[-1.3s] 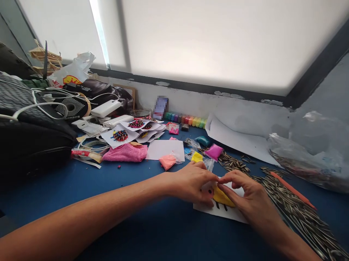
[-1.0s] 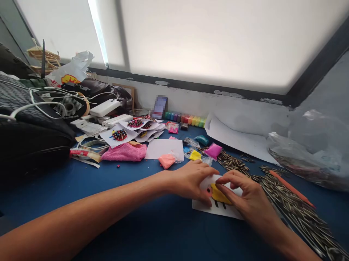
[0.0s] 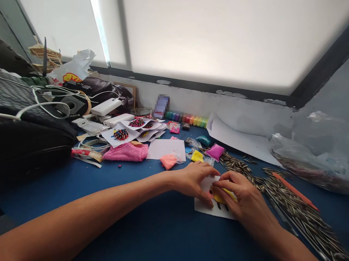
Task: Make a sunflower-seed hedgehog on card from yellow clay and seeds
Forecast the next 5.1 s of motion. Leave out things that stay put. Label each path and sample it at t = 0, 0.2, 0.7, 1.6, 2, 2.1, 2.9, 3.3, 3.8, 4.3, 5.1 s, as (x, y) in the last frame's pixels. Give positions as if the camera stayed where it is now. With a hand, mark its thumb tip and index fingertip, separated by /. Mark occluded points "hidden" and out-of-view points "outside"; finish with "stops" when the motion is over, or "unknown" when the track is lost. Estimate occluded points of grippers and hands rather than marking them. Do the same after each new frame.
left hand: (210, 206)/(220, 178) (211, 206)/(220, 180) (212, 207)/(219, 181) (211, 207)/(220, 179) (214, 208)/(221, 178) (215, 208)/(221, 178) (214, 208)/(222, 178) (215, 208)/(223, 177) (217, 208)/(224, 179) (218, 209)/(223, 178) (219, 204)/(223, 175)
right hand: (216, 186)/(212, 191) (221, 189)/(213, 192) (226, 193)/(213, 192) (233, 195)/(213, 186) (235, 195)/(214, 191) (235, 195)/(214, 191) (245, 196)/(220, 184) (234, 196)/(215, 188) (229, 192)/(212, 189) (239, 192)/(217, 183) (246, 196)/(224, 181)

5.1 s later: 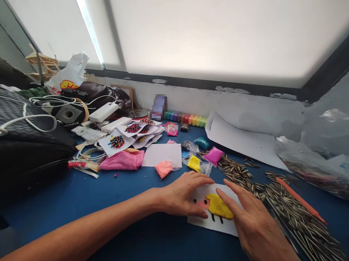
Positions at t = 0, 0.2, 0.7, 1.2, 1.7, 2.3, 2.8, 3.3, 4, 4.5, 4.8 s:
left hand: (210, 218)/(217, 185) (194, 190)/(207, 181) (211, 229)/(211, 181) (211, 229)/(212, 183) unknown
right hand: (241, 209)/(218, 191) (235, 209)/(221, 197) (230, 203)/(214, 192) (223, 201)/(210, 194) (228, 204)/(210, 192) (229, 203)/(208, 192) (223, 202)/(206, 197) (236, 207)/(222, 192) (228, 218)/(217, 198) (221, 216)/(210, 199) (219, 219)/(209, 200)

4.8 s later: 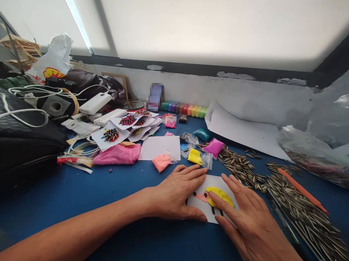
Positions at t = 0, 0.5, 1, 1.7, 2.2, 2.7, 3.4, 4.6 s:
right hand: (220, 212)/(210, 193) (221, 222)/(211, 203) (234, 209)/(228, 190) (222, 238)/(218, 202) (224, 227)/(221, 198) (228, 205)/(229, 186) (216, 197)/(225, 171) (208, 194)/(214, 170)

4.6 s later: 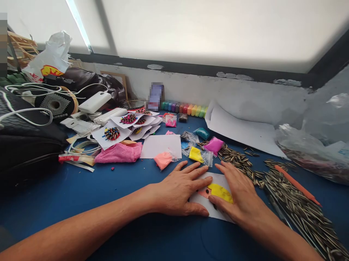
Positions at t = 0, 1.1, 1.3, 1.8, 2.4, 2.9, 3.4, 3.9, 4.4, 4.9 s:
right hand: (209, 190)/(214, 167) (219, 209)/(208, 199) (220, 209)/(210, 199) (219, 210)/(210, 200) (220, 209)/(210, 193) (232, 206)/(225, 203) (226, 213)/(216, 201) (229, 220)/(223, 201) (235, 223)/(228, 201) (229, 216)/(221, 197)

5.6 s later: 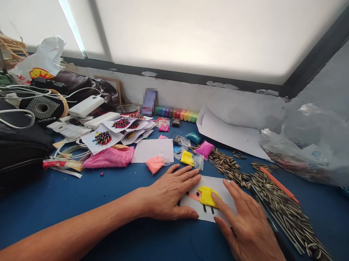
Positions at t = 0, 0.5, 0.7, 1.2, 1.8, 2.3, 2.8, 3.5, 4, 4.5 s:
left hand: (199, 220)/(203, 178) (200, 222)/(205, 180) (199, 221)/(205, 181) (200, 220)/(206, 182) (199, 219)/(206, 189) (198, 219)/(206, 187) stops
right hand: (217, 212)/(213, 194) (212, 212)/(209, 186) (211, 211)/(209, 189) (217, 213)/(217, 195) (220, 216)/(214, 201) (221, 222)/(211, 208) (216, 222)/(206, 204) (227, 218)/(218, 198) (224, 219)/(216, 199) (222, 217)/(213, 197)

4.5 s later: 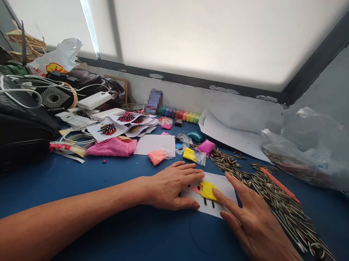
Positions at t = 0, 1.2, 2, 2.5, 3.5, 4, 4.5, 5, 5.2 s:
right hand: (223, 210)/(214, 191) (228, 215)/(222, 195) (230, 220)/(216, 200) (233, 221)/(218, 197) (226, 216)/(222, 192) (220, 206)/(218, 185) (215, 201)/(210, 180) (209, 201)/(205, 180) (208, 198)/(204, 182)

